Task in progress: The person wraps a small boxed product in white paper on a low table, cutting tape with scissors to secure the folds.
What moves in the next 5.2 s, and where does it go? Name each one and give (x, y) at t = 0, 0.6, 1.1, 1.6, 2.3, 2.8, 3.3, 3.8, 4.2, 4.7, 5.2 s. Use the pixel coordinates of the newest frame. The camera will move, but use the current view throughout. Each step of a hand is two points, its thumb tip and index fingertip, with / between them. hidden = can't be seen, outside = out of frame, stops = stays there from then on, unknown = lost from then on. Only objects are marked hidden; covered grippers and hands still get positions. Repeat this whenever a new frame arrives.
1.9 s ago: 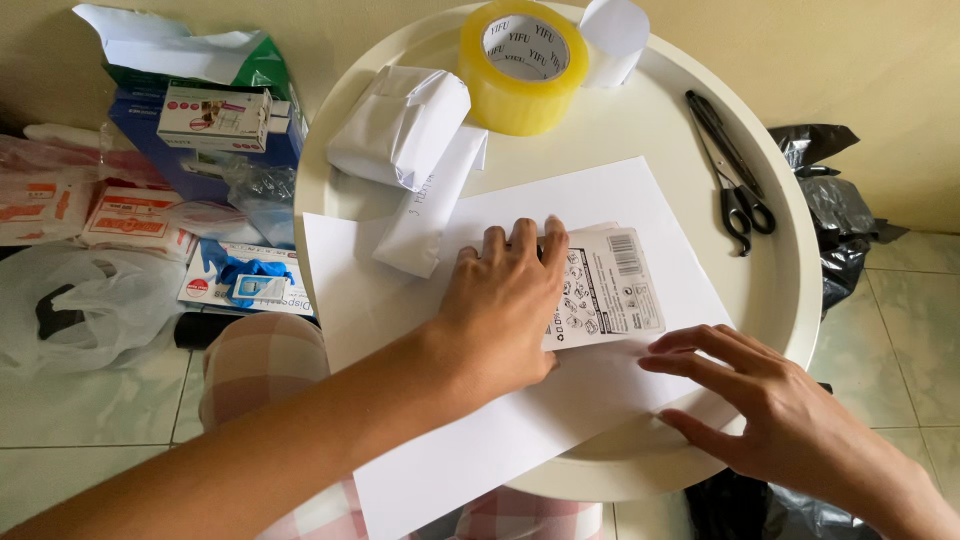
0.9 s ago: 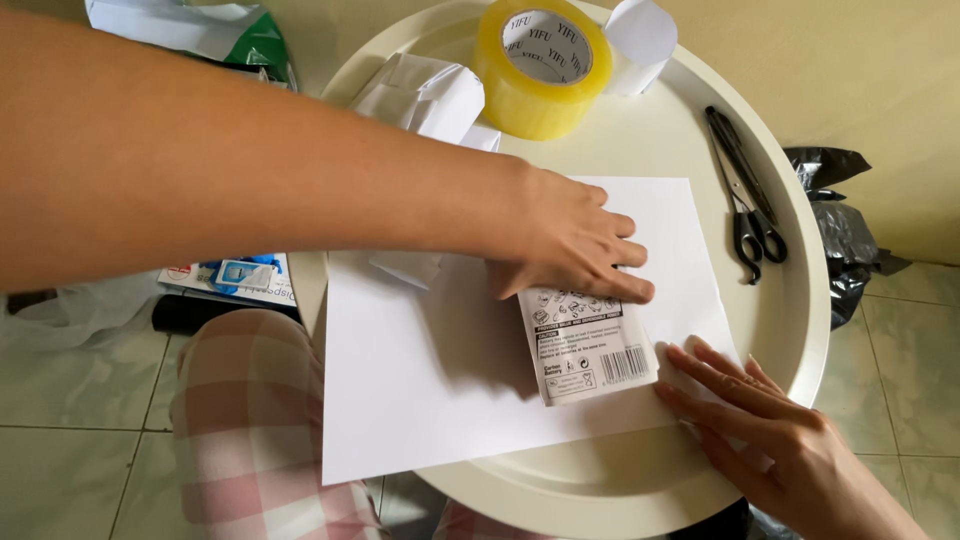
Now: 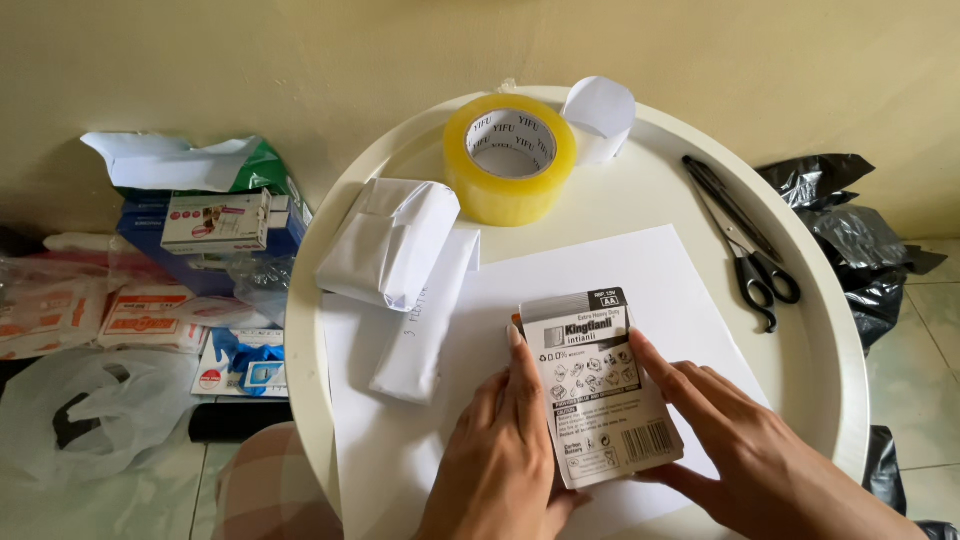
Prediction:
stack of battery packs: (597, 387) (578, 378) (593, 379) (584, 367) (592, 375) (592, 375) (592, 375) (712, 348) (728, 390) (711, 395) (716, 392)
white paper sheet: (525, 293) (525, 293) (525, 293) (525, 293) (525, 293) (529, 443) (631, 441) (692, 460) (731, 470) (701, 462) (712, 471)
long narrow paper-wrapped package: (427, 322) (427, 322) (427, 322) (427, 322) (448, 294) (450, 264) (440, 287) (431, 301) stops
left hand: (588, 500)/(521, 343) (541, 469)/(516, 339) (615, 483)/(519, 354) (621, 478)/(514, 369) (427, 386)/(402, 295) (400, 332)/(387, 314) (368, 335)/(363, 284) (676, 369)/(705, 351) (716, 420)/(720, 379) (656, 376)/(717, 304) (693, 412)/(729, 310)
right hand: (633, 475)/(638, 334) (624, 466)/(628, 335) (628, 488)/(650, 330) (623, 420)/(625, 318) (715, 397)/(761, 347) (760, 387)/(760, 374) (810, 310)/(821, 273) (778, 299)/(755, 271) (759, 380)/(733, 347) (808, 400)/(827, 342) (742, 442)/(777, 435)

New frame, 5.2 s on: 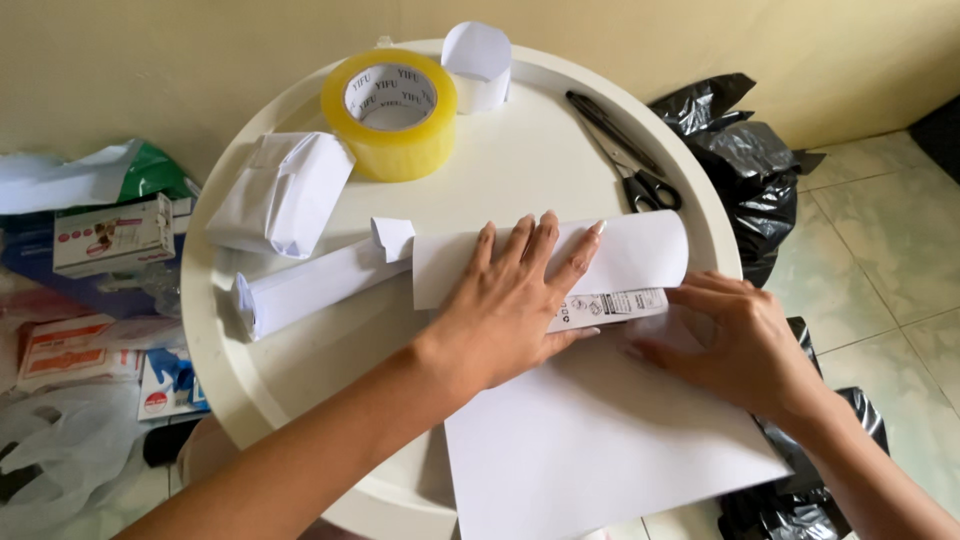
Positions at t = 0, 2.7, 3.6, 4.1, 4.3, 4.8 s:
white paper sheet: (600, 375) (566, 282) (546, 273) (553, 269) (548, 265) (547, 279)
left hand: (589, 329)/(599, 228) (538, 272)/(567, 196) (610, 291)/(559, 194) (603, 305)/(555, 208) (600, 301)/(540, 199) (577, 307)/(528, 197)
right hand: (628, 345)/(657, 333) (640, 195)/(638, 191) (584, 214)/(578, 206) (579, 253)/(555, 192) (579, 254)/(556, 196) (585, 255)/(559, 201)

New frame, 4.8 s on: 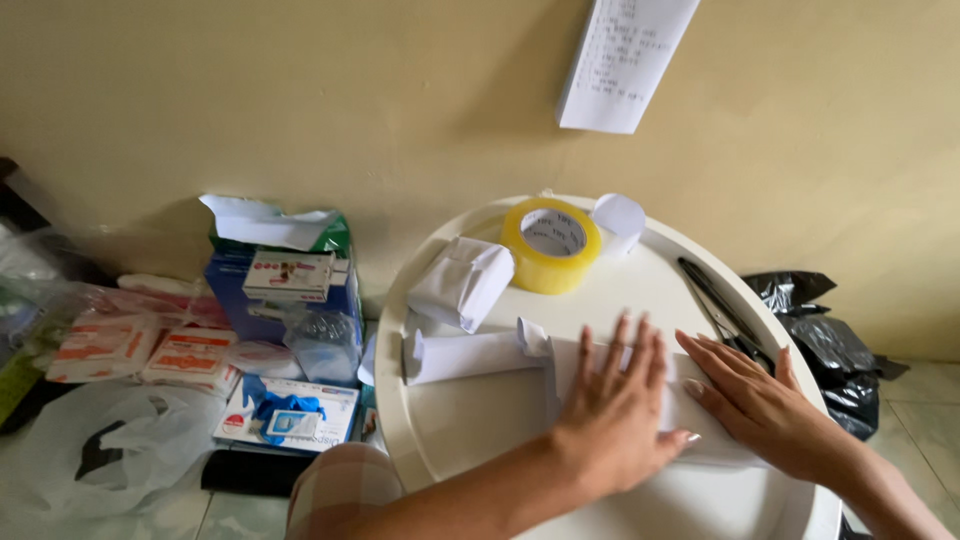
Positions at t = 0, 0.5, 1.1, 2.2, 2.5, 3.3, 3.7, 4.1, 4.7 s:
white paper sheet: (672, 402) (696, 404) outside stops
yellowish tape roll: (550, 245) (551, 244) (578, 196) (577, 400) (610, 462) (678, 503) (648, 446) (663, 419) (625, 415)
left hand: (693, 434)/(665, 332) (691, 454)/(674, 359) (573, 316)/(587, 259) (544, 387)/(538, 360) (565, 419)/(574, 354) (620, 461)/(650, 448) (607, 452)/(619, 412) (608, 454)/(619, 401) (582, 465)/(641, 468)
right hand: (702, 392)/(680, 342) (566, 297)/(554, 240) (654, 238)/(600, 226) outside/(805, 344) outside/(754, 432) outside/(858, 485) outside outside/(811, 524) (705, 525)/(710, 519)

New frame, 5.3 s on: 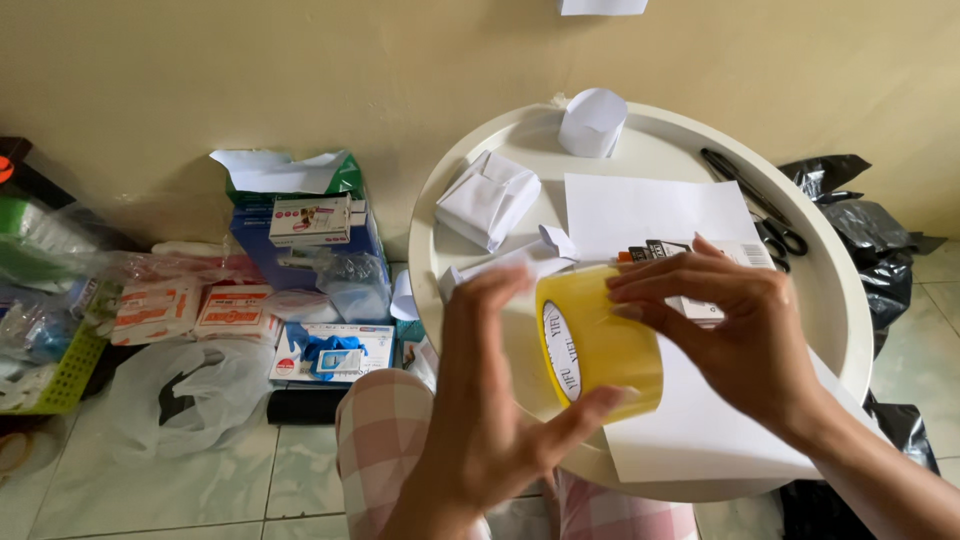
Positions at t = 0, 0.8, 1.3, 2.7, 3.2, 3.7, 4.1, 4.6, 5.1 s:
yellowish tape roll: (600, 342) (599, 340) (606, 347) (614, 347) (627, 353) (630, 358) (639, 364) (644, 375) (656, 376)
left hand: (614, 398)/(536, 297) (657, 384)/(565, 259) (662, 390)/(563, 275) (662, 388)/(606, 285) (676, 399)/(612, 292) (680, 396)/(616, 289) (675, 412)/(624, 286) (692, 387)/(638, 303) (640, 316)/(636, 323)
right hand: (626, 303)/(617, 302) (636, 333)/(591, 271) (623, 342)/(614, 342) (662, 362)/(649, 380) (651, 367)/(642, 277) (678, 375)/(649, 367) (670, 349)/(665, 206) (661, 348)/(640, 261) (732, 369)/(669, 254)

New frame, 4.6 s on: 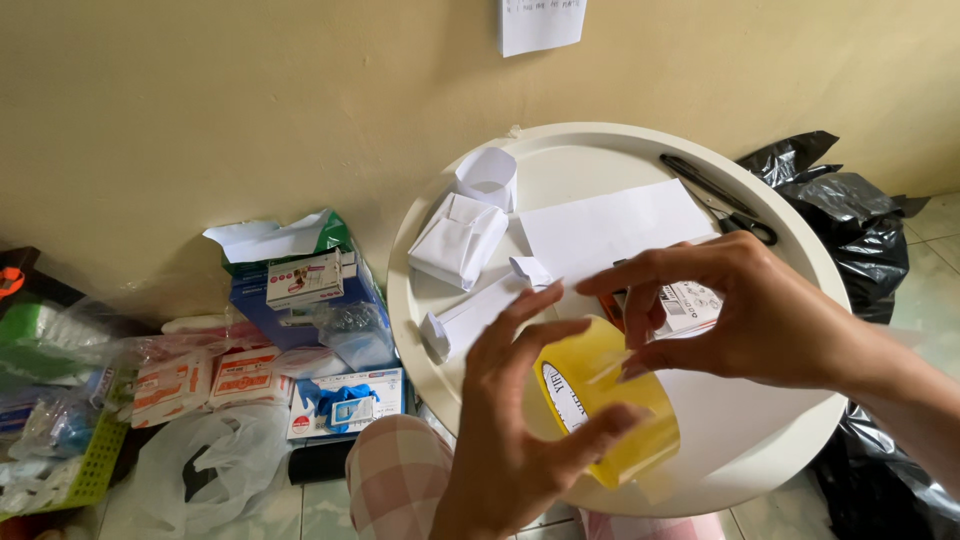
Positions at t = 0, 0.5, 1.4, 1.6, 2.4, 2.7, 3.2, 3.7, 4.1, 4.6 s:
yellowish tape roll: (606, 399) (622, 405) (622, 408) (630, 405) (643, 476) (683, 427) (625, 401) (586, 383) (556, 374) (552, 375)
black-handled scissors: (732, 220) (732, 220) (732, 220) (732, 220) (732, 220) (732, 220) (736, 227) (738, 229) (807, 157) (674, 283)
left hand: (636, 410)/(587, 331) (584, 346)/(585, 352) (574, 349)/(573, 359) (575, 375)/(580, 383) (623, 351)/(625, 333) (638, 332)/(636, 328) (590, 313)/(596, 304) (565, 301)/(570, 293) (547, 294)/(558, 286) (534, 312)/(557, 292)
right hand: (620, 369)/(584, 290) (683, 383)/(610, 279) (635, 314)/(665, 244) (621, 304)/(677, 246) (610, 314)/(552, 268) (771, 129)/(654, 59) (744, 243)/(750, 216) (749, 246)/(763, 233) (823, 211)/(802, 149) (721, 340)/(662, 268)

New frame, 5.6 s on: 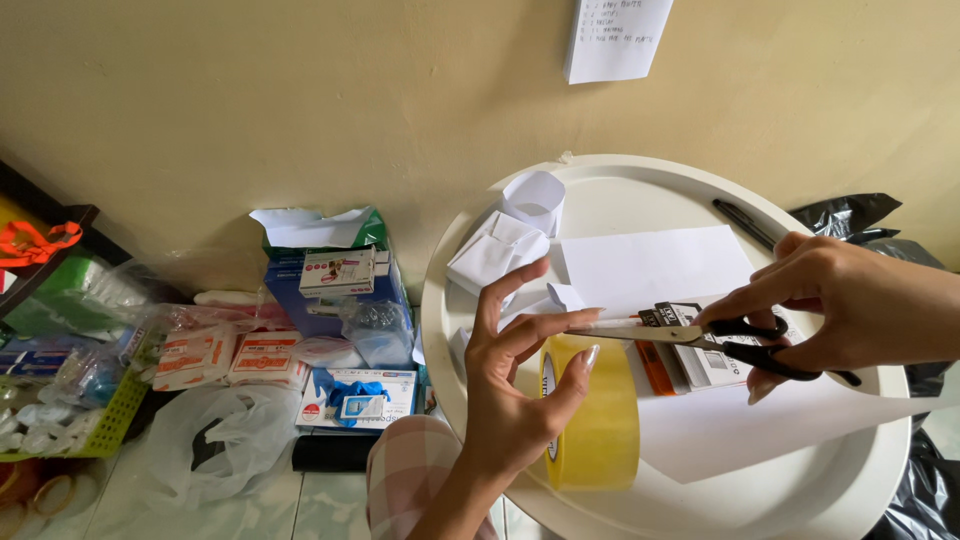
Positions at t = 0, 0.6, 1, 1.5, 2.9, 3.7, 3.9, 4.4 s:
black-handled scissors: (705, 337) (708, 315) (590, 328) (590, 350) hidden (574, 387) (612, 355) (618, 363)
left hand: (586, 356)/(595, 320) (590, 356)/(533, 266) (607, 349)/(500, 247) (503, 366)/(486, 291) unknown
right hand: (748, 381)/(697, 326) (763, 332)/(696, 298) (635, 355)/(597, 310) (624, 357)/(602, 329) (641, 317)/(602, 342) (633, 369)/(608, 350) (633, 380)/(620, 320) (627, 396)/(620, 335)

